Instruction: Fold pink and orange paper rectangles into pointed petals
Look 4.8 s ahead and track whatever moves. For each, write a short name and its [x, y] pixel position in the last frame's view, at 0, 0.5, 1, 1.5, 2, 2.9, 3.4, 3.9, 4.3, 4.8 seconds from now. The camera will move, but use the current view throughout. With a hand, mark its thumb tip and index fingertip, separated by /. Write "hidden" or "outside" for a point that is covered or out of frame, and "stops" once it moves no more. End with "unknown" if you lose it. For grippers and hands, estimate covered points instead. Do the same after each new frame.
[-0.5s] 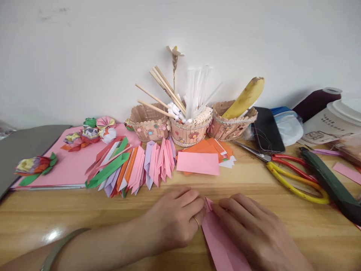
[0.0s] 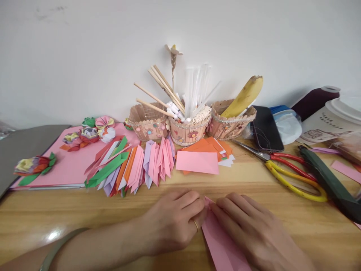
pink paper folded into a petal: [221, 239] [221, 243] [223, 239] [206, 192] [205, 196] [203, 196] stops
left hand: [205, 216]/[202, 215] [205, 216]/[204, 214] [207, 212]/[202, 213] [200, 207]/[202, 203] [201, 218]/[199, 216] [193, 235]/[200, 233] [197, 234]/[204, 230] [200, 232]/[208, 219] [202, 230]/[207, 220] [200, 229]/[207, 219]
right hand: [230, 216]/[217, 219] [217, 217]/[205, 210] [245, 234]/[247, 247] [214, 221]/[203, 221] [219, 222]/[213, 226] [210, 206]/[214, 214] [209, 202]/[215, 213] [209, 202]/[216, 213] [212, 200]/[215, 211] [213, 199]/[213, 206]

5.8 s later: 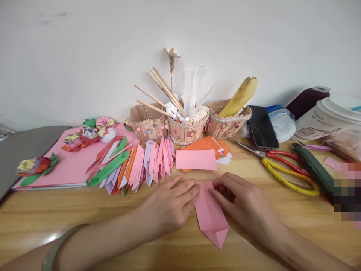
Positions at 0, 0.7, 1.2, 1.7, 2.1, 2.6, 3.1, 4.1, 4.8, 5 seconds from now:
pink paper folded into a petal: [211, 214] [210, 216] [211, 217] [211, 217] [211, 216] [204, 203] [204, 195] stops
left hand: [197, 202]/[201, 192] [197, 199]/[198, 194] [201, 199]/[202, 193] [197, 206]/[205, 197] [197, 207]/[204, 196] [192, 197]/[190, 200] [189, 201]/[191, 200] [194, 196]/[190, 199] [190, 195]/[189, 201] [189, 196]/[189, 202]
right hand: [214, 187]/[216, 193] [218, 202]/[208, 201] [216, 203]/[207, 203] [214, 200]/[204, 197] [218, 203]/[211, 204] [226, 207]/[218, 207] [225, 205]/[223, 211] [220, 200]/[220, 206] [216, 195]/[220, 203] [216, 195]/[221, 203]

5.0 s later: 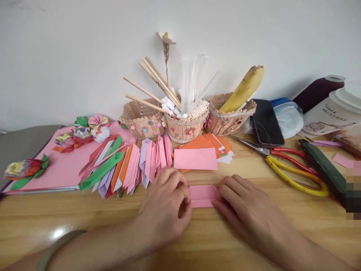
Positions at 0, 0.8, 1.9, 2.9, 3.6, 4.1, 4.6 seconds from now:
pink paper folded into a petal: [202, 196] [201, 196] [205, 210] [203, 203] [203, 201] stops
left hand: [188, 199]/[187, 205] [192, 200]/[198, 204] [187, 209]/[192, 200] [190, 202]/[191, 203] [189, 201]/[188, 206] [189, 202]/[189, 206] [187, 199]/[188, 206]
right hand: [216, 197]/[222, 205] [221, 214]/[206, 208] [234, 247]/[215, 252] [218, 209]/[210, 205] [220, 208]/[215, 210] [219, 198]/[214, 205] [216, 200]/[217, 207]

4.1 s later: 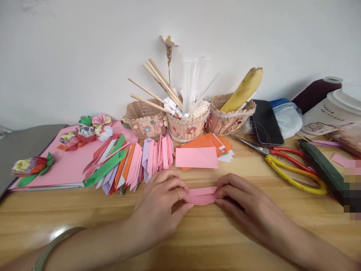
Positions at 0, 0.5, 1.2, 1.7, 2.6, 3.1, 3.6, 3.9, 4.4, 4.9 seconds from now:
left hand: [190, 199]/[190, 203] [188, 197]/[190, 203] [187, 195]/[187, 202] [191, 198]/[197, 197] [205, 232]/[198, 201] [196, 229]/[194, 201] [197, 228]/[193, 204] [199, 220]/[191, 218] [190, 200]/[186, 208] [185, 196]/[187, 199]
right hand: [220, 196]/[215, 202] [217, 197]/[217, 204] [218, 195]/[221, 205] [216, 192]/[220, 203] [212, 250]/[197, 196] [224, 264]/[202, 191] [233, 230]/[213, 183] [218, 212]/[206, 204] [213, 201]/[212, 209] [211, 194]/[211, 203]

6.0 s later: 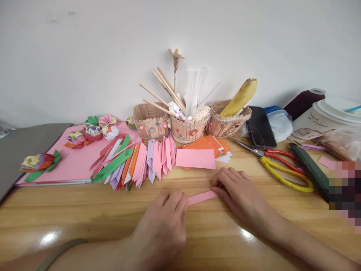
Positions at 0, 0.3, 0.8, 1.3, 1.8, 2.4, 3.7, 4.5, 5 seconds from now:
pink paper folded into a petal: [201, 197] [204, 197] [201, 187] [193, 181] [196, 182] [197, 183] [153, 151] stops
pink paper rectangle: [195, 159] [195, 159] [195, 158] [197, 156] [198, 155] [198, 154] [195, 188] [215, 211] [215, 227]
small bunch of orange paper rectangles: [201, 145] [201, 145] [201, 145] [201, 145] [201, 145] [201, 145] [203, 173] [191, 181] [198, 175]
left hand: [183, 209]/[184, 211] [182, 212]/[178, 220] [194, 203]/[201, 193] [189, 201]/[191, 199] [186, 195]/[192, 186] [185, 194]/[188, 187] [190, 198]/[189, 196] [191, 218]/[195, 220] [201, 241]/[195, 234]
right hand: [215, 184]/[215, 190] [222, 180]/[220, 188] [215, 180]/[200, 169] [215, 178]/[206, 162] [215, 178]/[204, 167] [214, 179]/[205, 163] [222, 201]/[209, 202] [218, 201]/[197, 182] [213, 184]/[207, 166]

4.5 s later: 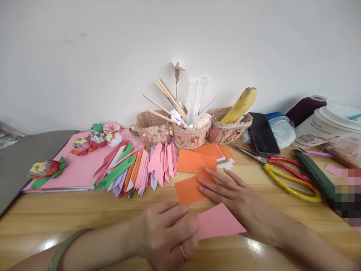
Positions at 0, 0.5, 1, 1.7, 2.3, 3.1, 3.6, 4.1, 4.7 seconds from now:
pink paper rectangle: [217, 222] [217, 238] [213, 226] [218, 235] [219, 236] [209, 208] [208, 206] stops
small bunch of orange paper rectangles: [193, 189] [199, 183] [210, 181] [222, 201] [222, 200] [208, 153] stops
left hand: [193, 230]/[197, 231] [203, 254]/[198, 246] [198, 244]/[201, 234] [205, 249]/[204, 242] [205, 248]/[202, 242] [194, 217]/[195, 215] [194, 202]/[197, 204] [188, 200]/[190, 205] [185, 201]/[188, 205]
right hand: [221, 211]/[199, 190] [215, 192]/[209, 173] [238, 177]/[233, 175] [231, 209]/[221, 188] [234, 202]/[220, 190] [217, 215]/[210, 202] [221, 202]/[220, 207] [222, 199]/[221, 201] [222, 198]/[219, 200]

